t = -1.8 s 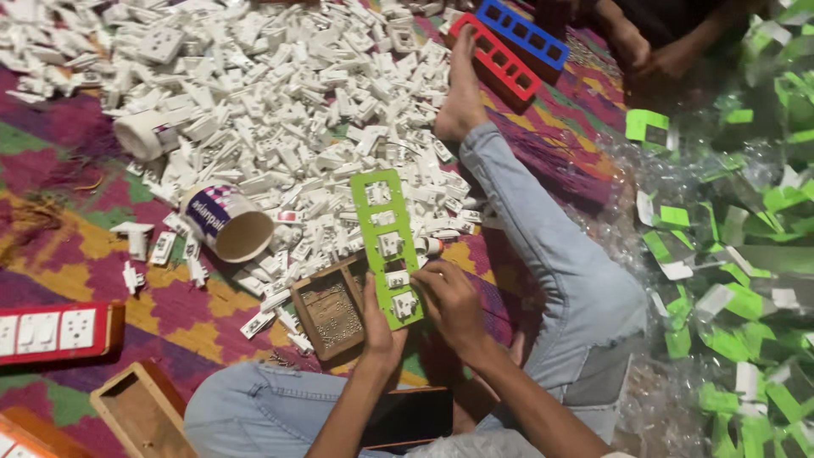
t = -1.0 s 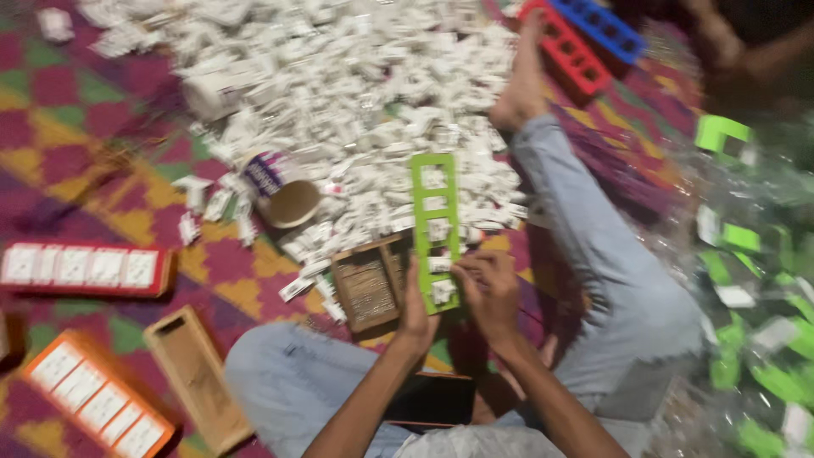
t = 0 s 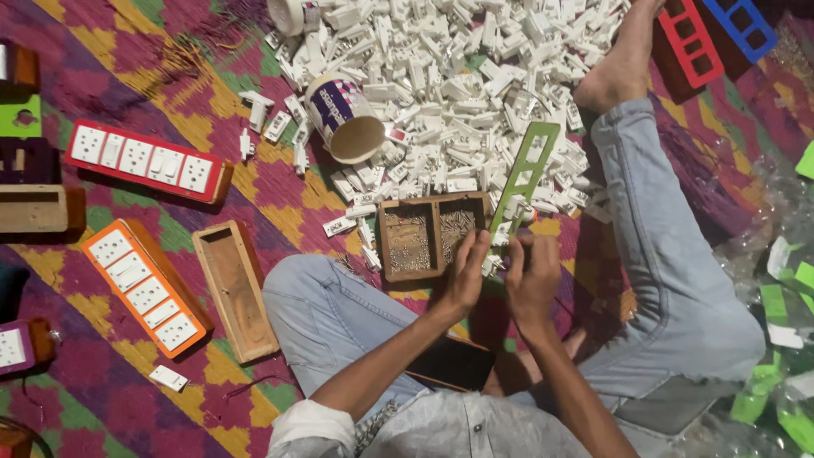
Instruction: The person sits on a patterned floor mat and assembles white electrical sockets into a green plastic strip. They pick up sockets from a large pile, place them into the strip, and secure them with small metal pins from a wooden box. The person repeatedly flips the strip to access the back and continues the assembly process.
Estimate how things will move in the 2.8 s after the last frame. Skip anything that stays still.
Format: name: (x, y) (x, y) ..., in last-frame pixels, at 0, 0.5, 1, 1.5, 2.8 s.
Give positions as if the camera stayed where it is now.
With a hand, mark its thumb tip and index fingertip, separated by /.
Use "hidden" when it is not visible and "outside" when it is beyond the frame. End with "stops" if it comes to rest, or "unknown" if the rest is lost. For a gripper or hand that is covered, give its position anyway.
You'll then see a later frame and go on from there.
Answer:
green plastic socket strip: (518, 197) (523, 210) (475, 191) stops
left hand: (481, 236)/(488, 230) (485, 250)/(485, 234) (447, 220)/(486, 214) (443, 219)/(483, 216) (442, 217)/(477, 213)
right hand: (516, 240)/(520, 244) (538, 236)/(536, 261) (495, 253)/(495, 242) (494, 258)/(511, 230) (492, 252)/(492, 240)

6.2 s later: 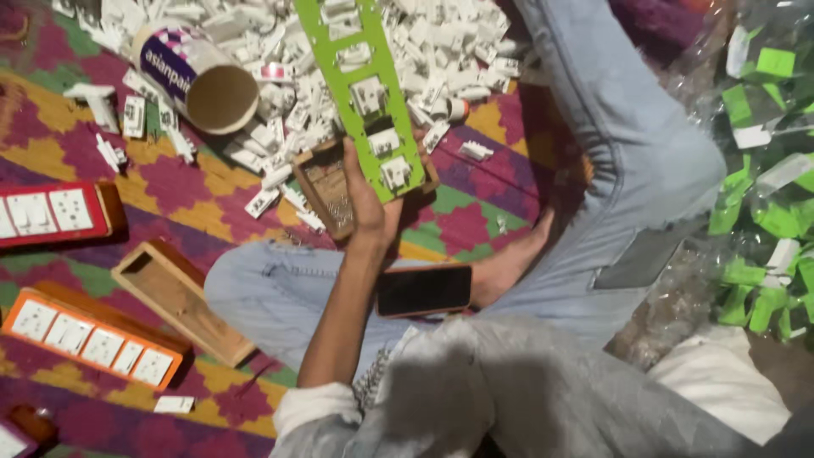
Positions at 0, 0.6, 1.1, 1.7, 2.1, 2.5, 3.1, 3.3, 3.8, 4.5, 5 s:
green plastic socket strip: (365, 95) (369, 94) (373, 91) (445, 100) (402, 127) (312, 149) (321, 128) (319, 122) (320, 111) (325, 108) (351, 110)
left hand: (343, 139)/(400, 120) (346, 139)/(406, 125) (344, 138)/(401, 116) (409, 161)/(406, 140) (407, 158)/(407, 137) (320, 144)/(303, 128) (349, 142)/(331, 122) (350, 142)/(332, 122) (354, 142)/(332, 120) (358, 142)/(338, 121) (379, 145)/(354, 118)

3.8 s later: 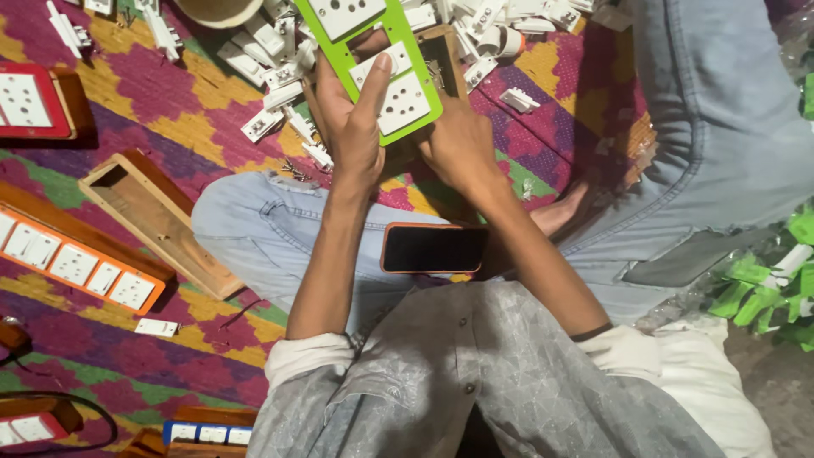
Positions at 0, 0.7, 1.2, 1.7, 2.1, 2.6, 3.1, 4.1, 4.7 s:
green plastic socket strip: (348, 13) (354, 9) (387, 18) (397, 23) (415, 17) (436, 12) (447, 6) (331, 59) (304, 40)
left hand: (385, 62)/(360, 28) (391, 63)/(368, 30) (414, 72)/(389, 30) (419, 72)/(395, 32) (431, 78)/(409, 42) (439, 78)/(417, 39) (470, 101)/(387, 30) (360, 84)/(327, 31) (328, 88)/(275, 33)
right hand: (424, 136)/(425, 100) (441, 85)/(437, 76) (446, 83)/(445, 67) (443, 84)/(443, 74) (449, 83)/(451, 77) (455, 79)/(472, 67) (522, 61)/(503, 79) (485, 126)/(489, 88) (378, 131)/(372, 105)

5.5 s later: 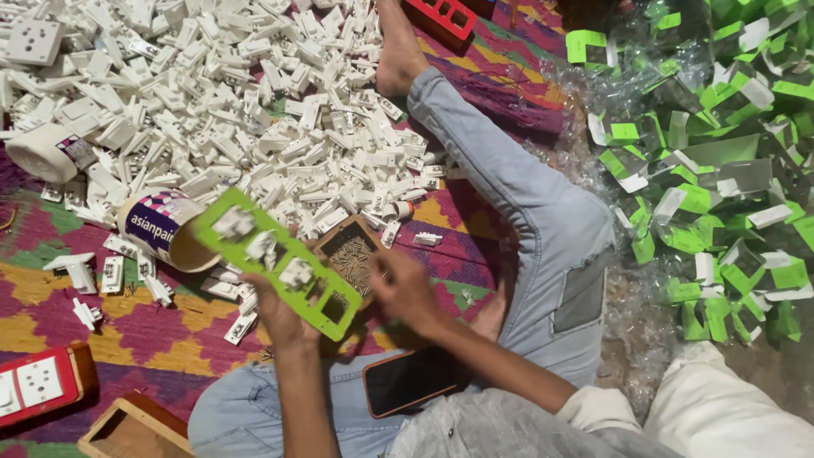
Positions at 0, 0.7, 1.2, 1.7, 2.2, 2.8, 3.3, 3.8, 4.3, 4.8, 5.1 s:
green plastic socket strip: (282, 265) (366, 267) (373, 268) (378, 269) (386, 270) (378, 265) (377, 262) (377, 262) (385, 265) stops
left hand: (238, 277)/(288, 231) (318, 263)/(378, 240) (330, 263)/(380, 248) (337, 260)/(384, 248) (346, 257)/(391, 248) (333, 254)/(381, 235) (333, 254)/(383, 237) (333, 256)/(383, 237) (342, 254)/(390, 239) stops
right hand: (374, 269)/(375, 258) (396, 245)/(393, 235) (390, 244)/(387, 233) (389, 245)/(387, 233) (398, 241)/(401, 234) (383, 258)/(384, 243) (387, 259)/(389, 229) (386, 257)/(385, 234) (390, 251)/(393, 235) (387, 250)/(394, 242) (389, 251)/(402, 242)

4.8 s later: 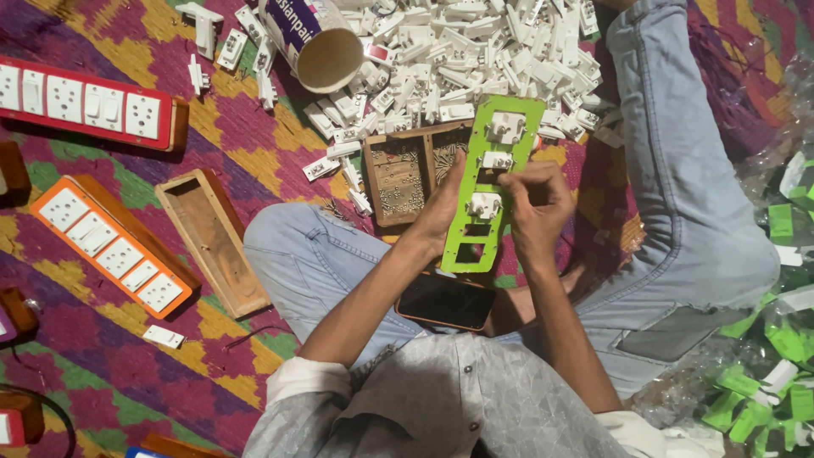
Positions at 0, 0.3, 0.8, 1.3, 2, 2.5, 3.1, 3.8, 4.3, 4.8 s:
green plastic socket strip: (490, 188) (488, 190) (487, 190) (481, 188) (489, 176) (482, 165) (410, 115) (445, 127) (451, 131) (460, 140)
white switch module: hidden hidden hidden hidden hidden hidden hidden (546, 124) (454, 138) (450, 145)
left hand: (457, 151)/(508, 166) (456, 152)/(508, 167) (455, 155)/(503, 162) (449, 149)/(503, 159) (453, 163)/(447, 133) (444, 157)/(430, 137) (351, 118)/(365, 102) (401, 133)/(392, 113) (423, 146)/(422, 134) (431, 149)/(426, 139)
right hand: (502, 174)/(514, 171) (502, 176)/(521, 174) (499, 175)/(520, 167) (512, 172)/(515, 167) (509, 202)/(532, 154) (559, 179)/(568, 170) (501, 172)/(508, 160) (534, 129)/(556, 117) (455, 155)/(470, 122) (452, 158)/(461, 143)

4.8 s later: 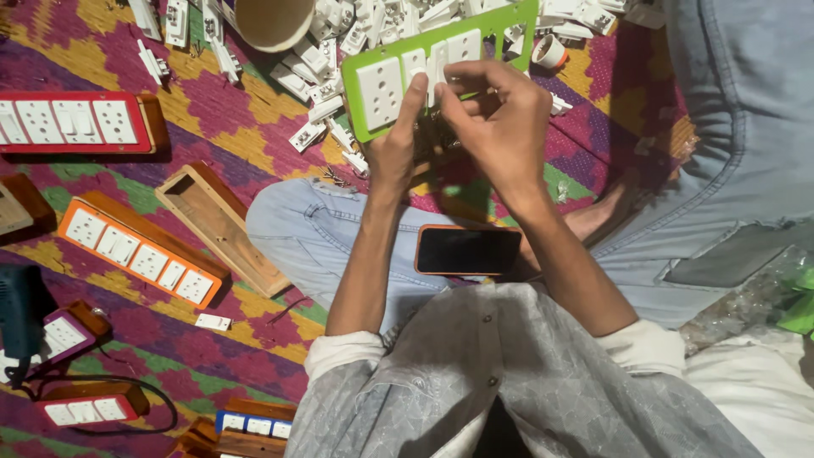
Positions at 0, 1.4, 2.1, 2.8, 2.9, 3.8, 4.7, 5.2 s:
green plastic socket strip: (452, 62) (408, 68) (445, 78) (448, 80) (448, 81) (464, 99) (480, 110) (473, 107)
white switch module: (438, 73) (380, 73) (414, 76) (422, 78) (425, 79) (460, 96) (474, 109) (481, 110)
left hand: (419, 83)/(413, 71) (367, 79)/(346, 63) (419, 88)/(394, 61) (427, 88)/(407, 63) (432, 90)/(415, 69) (463, 112)/(457, 93) (477, 129)/(471, 109) (480, 123)/(470, 95)
right hand: (444, 89)/(451, 67) (473, 113)/(479, 105) (451, 112)/(450, 101) (586, 41)/(580, 40) (624, 25)/(629, 14) (473, 90)/(479, 75) (481, 107)/(508, 70) (483, 100)/(499, 78)

